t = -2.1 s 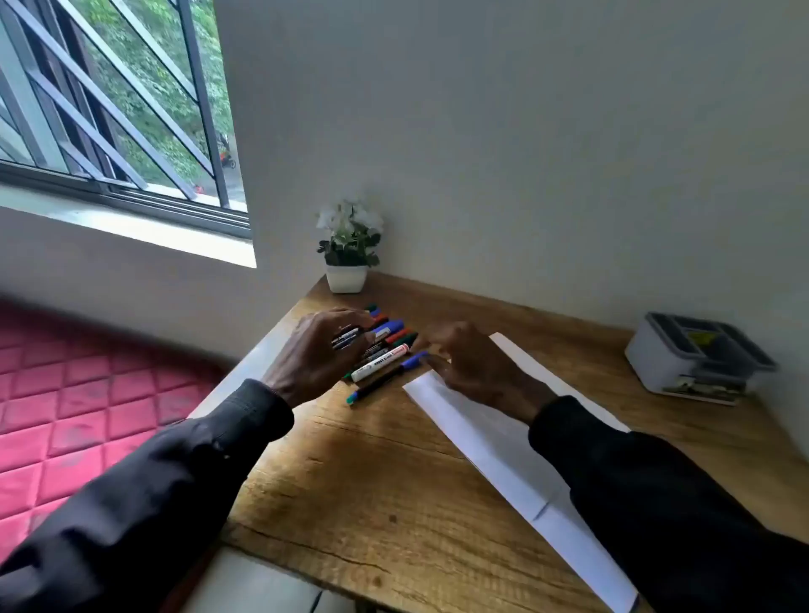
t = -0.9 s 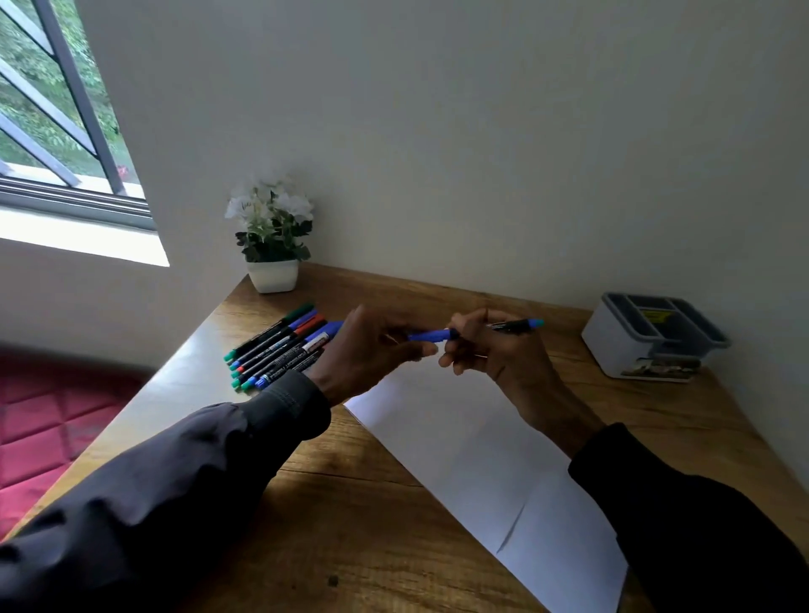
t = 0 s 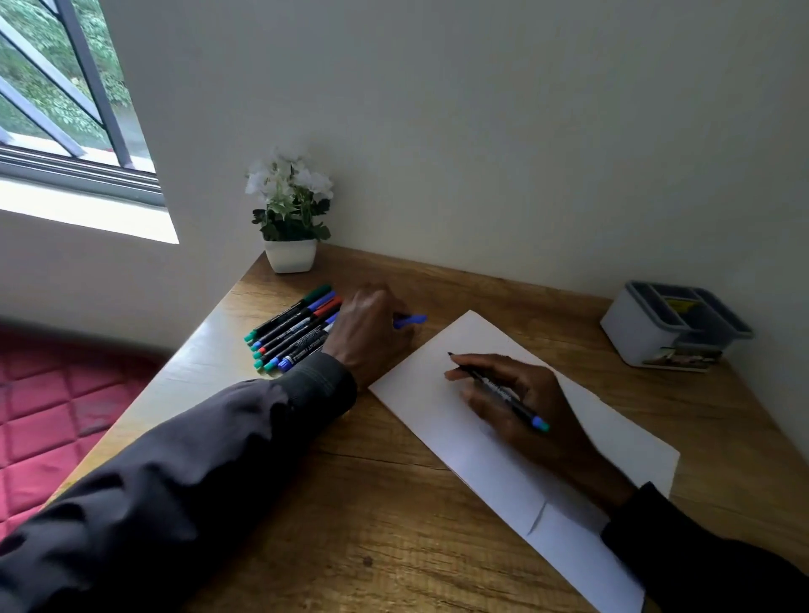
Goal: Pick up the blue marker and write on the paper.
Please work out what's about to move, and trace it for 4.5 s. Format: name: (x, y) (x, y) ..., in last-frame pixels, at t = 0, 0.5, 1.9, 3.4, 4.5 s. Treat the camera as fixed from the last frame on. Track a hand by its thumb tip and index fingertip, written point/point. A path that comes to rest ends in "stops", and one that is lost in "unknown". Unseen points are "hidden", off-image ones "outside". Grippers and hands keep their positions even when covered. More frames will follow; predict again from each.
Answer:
black-barreled blue marker: (502, 393) (486, 410) (516, 375) (479, 393) (476, 388)
left hand: (415, 322)/(408, 315) (421, 334)/(406, 322) (408, 389)/(430, 367) (405, 385)/(415, 355) (406, 387)/(418, 352)
right hand: (465, 388)/(457, 359) (449, 412)/(449, 368) (474, 368)/(455, 375) (426, 394)/(432, 400) (426, 386)/(429, 393)

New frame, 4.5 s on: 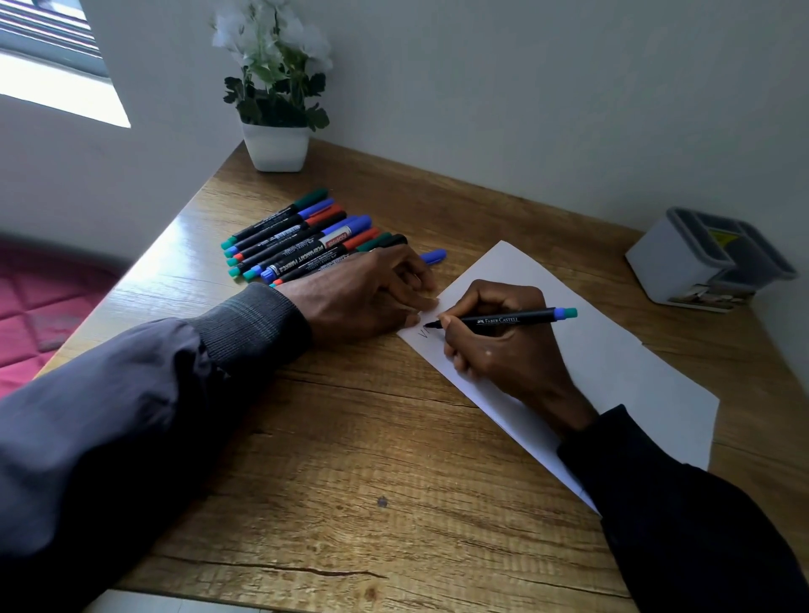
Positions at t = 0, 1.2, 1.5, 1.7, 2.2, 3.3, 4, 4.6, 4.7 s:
black-barreled blue marker: (503, 319) (510, 314) (514, 313) (516, 313) (513, 311) (515, 305) (550, 284) (574, 277) (573, 277)
left hand: (420, 314)/(434, 275) (417, 313)/(434, 276) (417, 314)/(434, 277) (417, 316)/(433, 280) (419, 315)/(434, 276) (418, 315)/(433, 277) (419, 316)/(434, 277) (424, 252)/(423, 231) (437, 249)/(429, 235)
right hand: (443, 314)/(446, 322) (449, 308)/(450, 317) (450, 310)/(456, 320) (453, 307)/(458, 318) (454, 308)/(459, 319) (460, 303)/(463, 313) (495, 276)/(485, 273) (535, 264)/(526, 270) (536, 265)/(532, 268)

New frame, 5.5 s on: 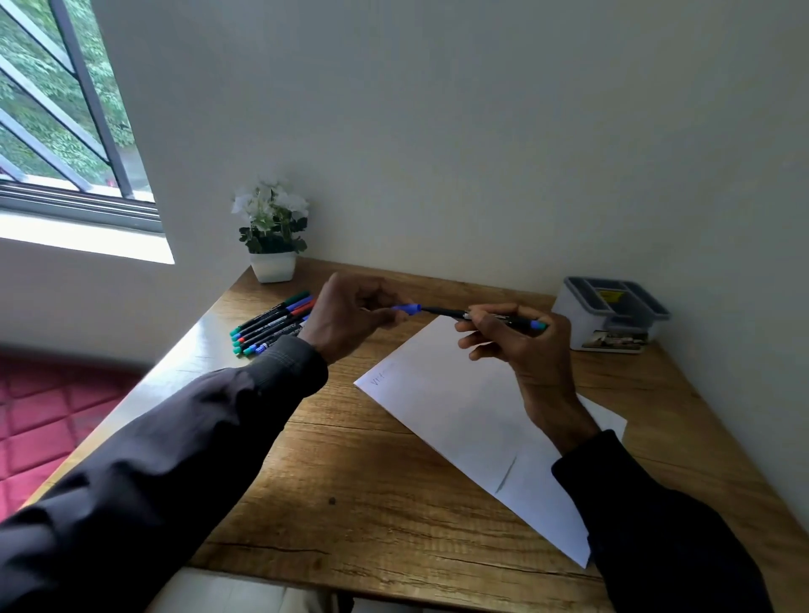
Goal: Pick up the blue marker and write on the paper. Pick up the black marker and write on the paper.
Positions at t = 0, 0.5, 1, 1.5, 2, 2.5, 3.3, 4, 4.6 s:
black-barreled blue marker: (484, 317) (479, 327) (489, 322) (542, 283) (589, 260) (584, 267) (583, 276) stops
blue marker cap: (406, 308) (427, 316) (449, 308) (531, 246) (603, 233) (595, 244) (595, 260) stops
black marker cap: (356, 320) (356, 320) (356, 320) (356, 320) (356, 320) (356, 320) (356, 320) (356, 320) (368, 309)
left hand: (403, 317)/(405, 303) (424, 320)/(431, 307) (451, 313)/(458, 305) (481, 275)/(479, 270) (466, 283)/(464, 279) (460, 284)/(457, 279) (446, 287)/(447, 281) (332, 301)/(331, 297) (289, 319)/(287, 314)
right hand: (478, 312)/(472, 308) (467, 328)/(470, 316) (478, 319)/(478, 315) (543, 281)/(543, 284) (581, 262)/(589, 265) (581, 268)/(589, 270) (609, 242)/(618, 241) (410, 306)/(413, 302) (349, 346)/(339, 336)

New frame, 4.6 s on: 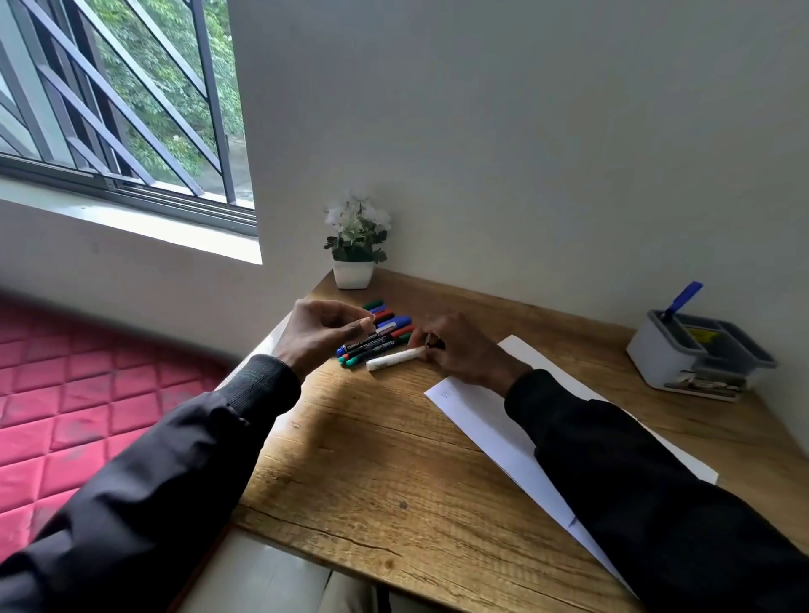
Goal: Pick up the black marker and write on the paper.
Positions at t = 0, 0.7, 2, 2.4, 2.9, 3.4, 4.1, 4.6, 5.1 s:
white-barreled black whiteboard marker: (397, 358) (527, 297) (613, 283) (556, 342) (532, 364) (529, 351) (515, 353) (516, 355) (512, 360)
black marker cap: (446, 324) (465, 308) (454, 290) (448, 326) (455, 333) stops
left hand: (372, 325)/(370, 320) (472, 317)/(479, 300) (472, 300)/(475, 294) (456, 337)/(456, 328) (450, 337)/(456, 319) (455, 372)/(465, 342) stops
right hand: (420, 356)/(411, 346) (489, 303)/(488, 305) (595, 271)/(568, 279) (533, 337)/(515, 344) (512, 362)/(496, 364) (502, 364)/(496, 359) (487, 356)/(484, 365) (487, 363)/(489, 368) (482, 366)/(486, 374)

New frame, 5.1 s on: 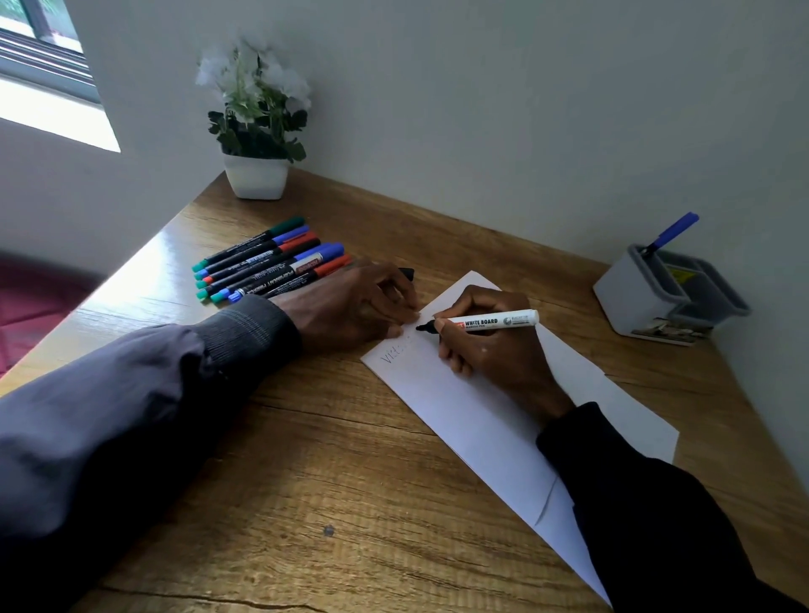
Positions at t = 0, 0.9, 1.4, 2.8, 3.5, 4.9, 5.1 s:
white-barreled black whiteboard marker: (484, 322) (484, 320) (484, 318) (492, 315) (491, 313) (500, 307) (496, 306)
left hand: (400, 325)/(418, 287) (400, 327)/(416, 288) (399, 325)/(413, 286) (399, 326)/(412, 285) (395, 328)/(424, 289) (402, 323)/(432, 296) (401, 326)/(434, 294)
right hand: (437, 317)/(442, 328) (437, 315)/(442, 326) (439, 313)/(445, 325) (448, 315)/(457, 326) (447, 307)/(453, 322) (457, 299)/(462, 313) (456, 301)/(462, 317)

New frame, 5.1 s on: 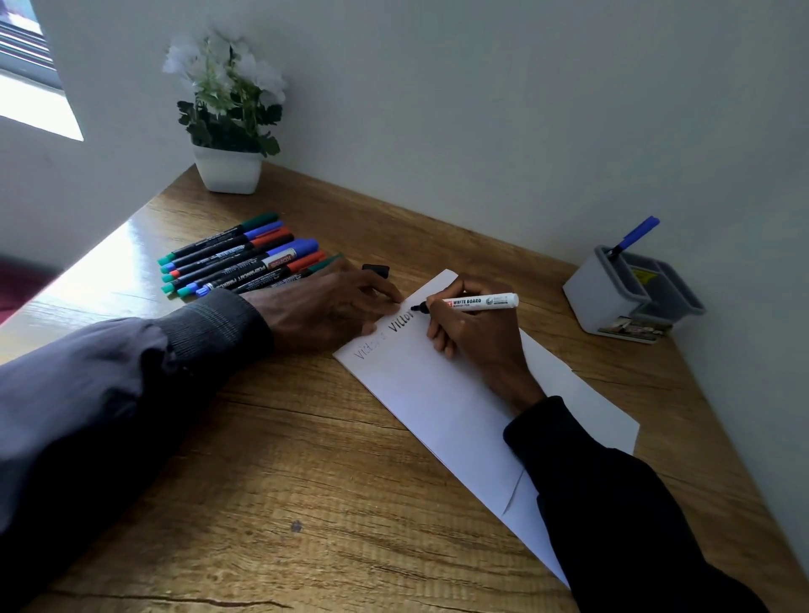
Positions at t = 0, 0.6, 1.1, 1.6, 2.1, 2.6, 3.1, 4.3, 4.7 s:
white-barreled black whiteboard marker: (469, 303) (470, 303) (475, 302) (489, 291) (512, 272) (506, 262) (509, 258) (530, 308) (588, 284)
black marker cap: (375, 270) (375, 270) (375, 270) (375, 270) (375, 270) (389, 259) (412, 242) (483, 277) (607, 219)
left hand: (375, 323)/(408, 291) (373, 321)/(405, 289) (372, 318)/(403, 286) (371, 321)/(404, 293) (357, 263)/(366, 243) (385, 265)/(388, 248) (404, 257)/(408, 230) (469, 276)/(498, 268) (534, 250)/(544, 223)
right hand: (430, 298)/(435, 314) (430, 297)/(436, 312) (434, 301)/(442, 312) (446, 282)/(446, 285) (473, 252)/(470, 269) (483, 252)/(480, 257) (490, 249)/(485, 248) (518, 297)/(513, 295) (589, 266)/(587, 270)

